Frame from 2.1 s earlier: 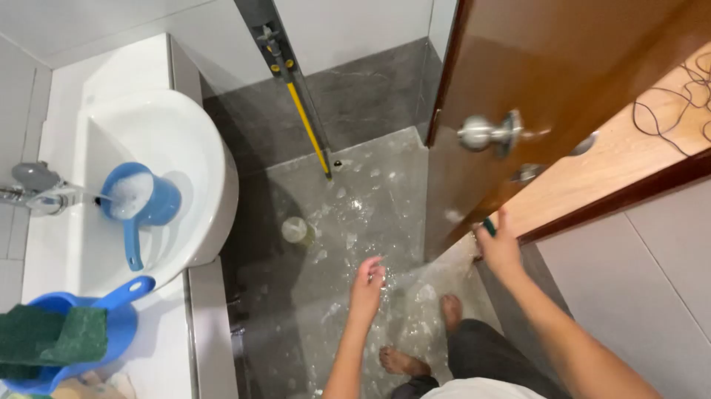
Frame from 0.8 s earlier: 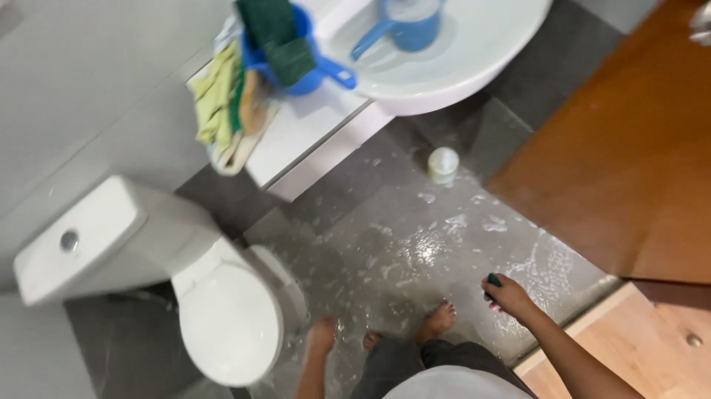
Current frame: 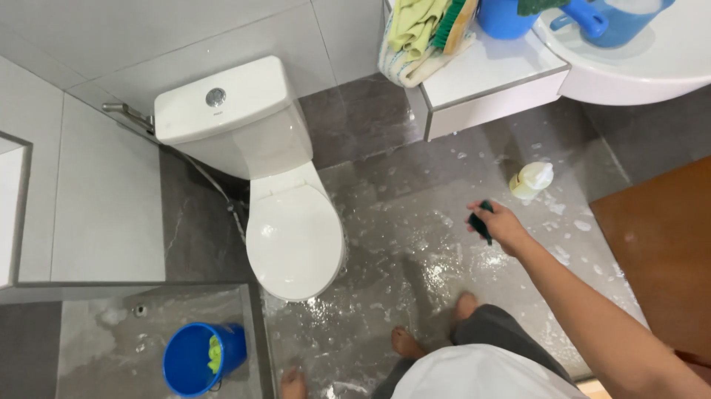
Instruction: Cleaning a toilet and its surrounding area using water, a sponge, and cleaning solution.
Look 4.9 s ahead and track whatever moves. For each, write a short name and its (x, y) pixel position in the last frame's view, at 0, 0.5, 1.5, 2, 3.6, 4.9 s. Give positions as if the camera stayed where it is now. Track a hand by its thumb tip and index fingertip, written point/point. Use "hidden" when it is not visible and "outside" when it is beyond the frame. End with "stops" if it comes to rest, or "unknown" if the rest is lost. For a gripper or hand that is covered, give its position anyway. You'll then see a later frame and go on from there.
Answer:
dark green scouring sponge: (481, 222) (607, 75) outside (584, 59) hidden (364, 196)
light blue water dipper: (617, 19) (617, 19) (617, 19) (630, 14) hidden (342, 186)
left hand: (309, 358)/(304, 351) (326, 334)/(323, 337) (618, 12)/(629, 17) outside (282, 86)/(272, 81) (325, 227)/(310, 222)
right hand: (477, 209)/(471, 209) (606, 67)/(608, 58) outside (592, 37)/(581, 45) unknown

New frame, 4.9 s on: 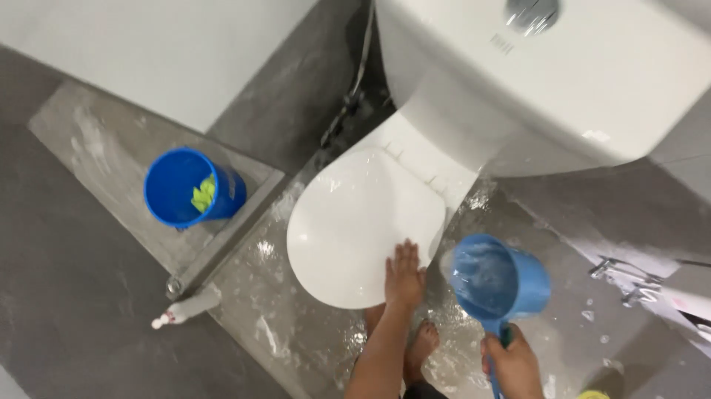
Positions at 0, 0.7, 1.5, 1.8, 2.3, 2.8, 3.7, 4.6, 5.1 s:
dark green scouring sponge: (507, 335) (467, 286) (468, 292) (550, 390) outside (411, 375) (176, 223) (243, 215) (195, 191)
light blue water dipper: (498, 282) (473, 230) (528, 232) (589, 340) (463, 338) (377, 314) (158, 209) (355, 129) (355, 129)
blue bucket with green cloth: (192, 188) (192, 188) (192, 188) (192, 188) (192, 188) (192, 188) (192, 188) (203, 191) (162, 163)
white cleaner bottle with red label: (189, 308) (189, 308) (189, 308) (189, 308) (189, 308) (189, 308) (189, 308) (189, 306) (161, 294)
left hand: (417, 266)/(410, 240) (303, 251)/(294, 245) (414, 193)/(413, 171) (305, 257)/(290, 248) (240, 373)/(214, 362) outside (156, 340)/(137, 339) (196, 326)/(183, 325) (165, 307)/(161, 321)
right hand: (491, 336)/(489, 338) (450, 284)/(455, 286) (460, 295)/(475, 285) (532, 382)/(550, 380) outside (389, 375)/(396, 378) (164, 231)/(173, 227) (234, 201)/(241, 201) (190, 175)/(194, 175)

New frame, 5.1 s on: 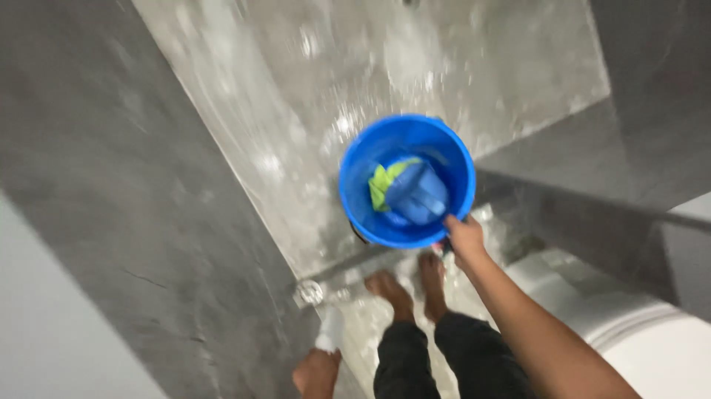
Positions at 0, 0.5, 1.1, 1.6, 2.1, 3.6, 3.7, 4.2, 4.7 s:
dark green scouring sponge: (447, 244) (485, 158) (535, 54) hidden hidden outside outside outside outside
blue bucket with green cloth: (407, 181) (504, 66) outside outside outside outside hidden hidden hidden
white cleaner bottle with red label: (329, 330) (359, 203) (399, 42) hidden hidden outside outside outside outside
left hand: (336, 352)/(320, 360) (360, 222)/(352, 244) (384, 64)/(384, 90) unknown
right hand: (446, 218)/(443, 215) (505, 129)/(495, 132) (548, 26)/(546, 24) unknown

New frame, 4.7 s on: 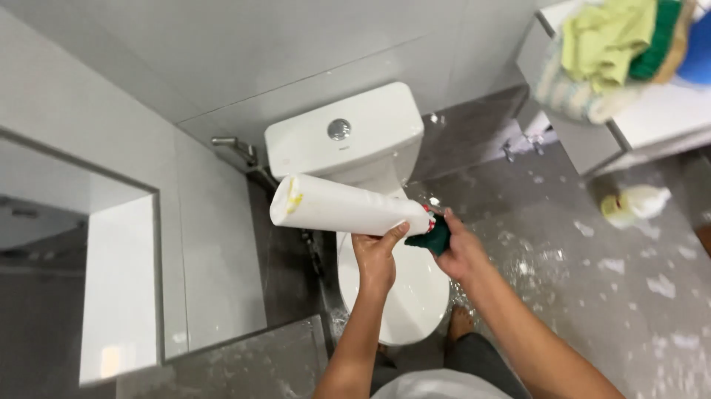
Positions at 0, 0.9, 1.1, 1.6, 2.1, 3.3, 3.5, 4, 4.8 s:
dark green scouring sponge: (431, 235) (391, 208) (391, 217) (417, 230) (392, 133) (394, 98) (370, 111) (291, 138) (309, 155)
white cleaner bottle with red label: (350, 208) (138, 214) (32, 242) outside (82, 300) stops
left hand: (407, 227)/(391, 213) (105, 263)/(120, 217) (14, 288)/(24, 242) outside (189, 239)/(203, 218) (320, 143)/(307, 129) (305, 140)/(275, 129) (273, 160)/(271, 153) (274, 152)/(273, 149)
right hand: (450, 212)/(429, 213) (392, 180)/(375, 188) (393, 194)/(377, 200) (421, 208)/(410, 207) (378, 144)/(381, 120) (381, 109)/(394, 88) (366, 117)/(361, 97) (279, 160)/(273, 140) (302, 171)/(294, 149)

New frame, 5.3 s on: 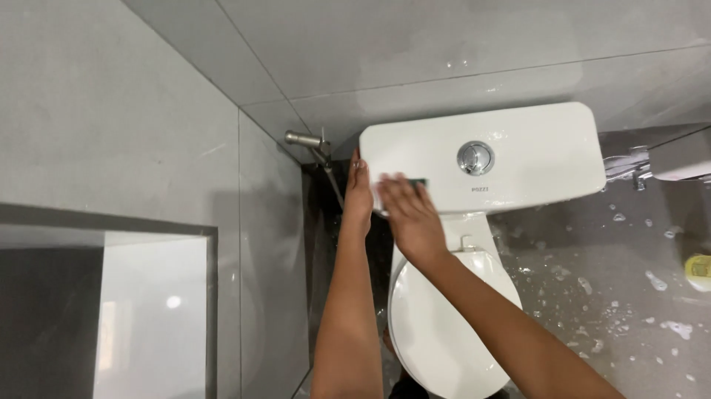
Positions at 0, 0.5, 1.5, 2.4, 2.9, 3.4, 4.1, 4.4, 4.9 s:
dark green scouring sponge: (409, 190) (409, 185) (395, 139) (525, 132) (576, 165) (548, 194) (547, 182) (580, 163) (457, 136)
left hand: (359, 161)/(359, 150) (362, 167)/(362, 164) (367, 164)/(363, 163) (405, 153)/(378, 130) (419, 162)/(415, 128) (390, 154)/(359, 140) (388, 153)/(359, 138) (388, 153)/(360, 137) (379, 156)/(361, 141)
right hand: (401, 211)/(389, 184) (398, 204)/(385, 187) (374, 159)/(375, 126) (510, 130)/(545, 104) (540, 177)/(573, 146) (542, 195)/(545, 166) (517, 184)/(556, 155) (563, 167)/(584, 144) (405, 145)/(448, 114)

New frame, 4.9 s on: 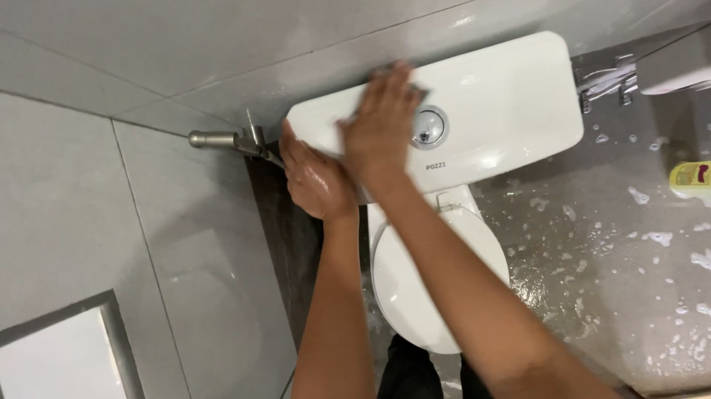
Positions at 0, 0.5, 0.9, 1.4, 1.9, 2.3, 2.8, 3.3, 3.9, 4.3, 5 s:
dark green scouring sponge: (402, 94) (447, 94) (485, 94) (534, 95) (535, 86) (536, 80) (536, 73) (475, 122) (422, 163) (396, 184) (350, 196)
left hand: (309, 138)/(283, 124) (301, 148)/(282, 126) (379, 132)/(359, 97) (520, 122)/(509, 74) (575, 90)/(577, 44) (571, 70)/(552, 29) (573, 77)/(556, 32) (588, 112)/(596, 85) (389, 256)/(381, 243) (401, 243)/(402, 232) (351, 207)/(334, 200)
right hand: (341, 116)/(386, 67) (528, 75)/(530, 38) (501, 99)/(513, 57) (533, 105)/(530, 67) (548, 67)/(529, 44) (508, 89)/(499, 67) (553, 75)/(522, 58) (551, 102)/(528, 103) (437, 146)/(422, 140) (429, 166)/(412, 157) (432, 147)/(412, 110)

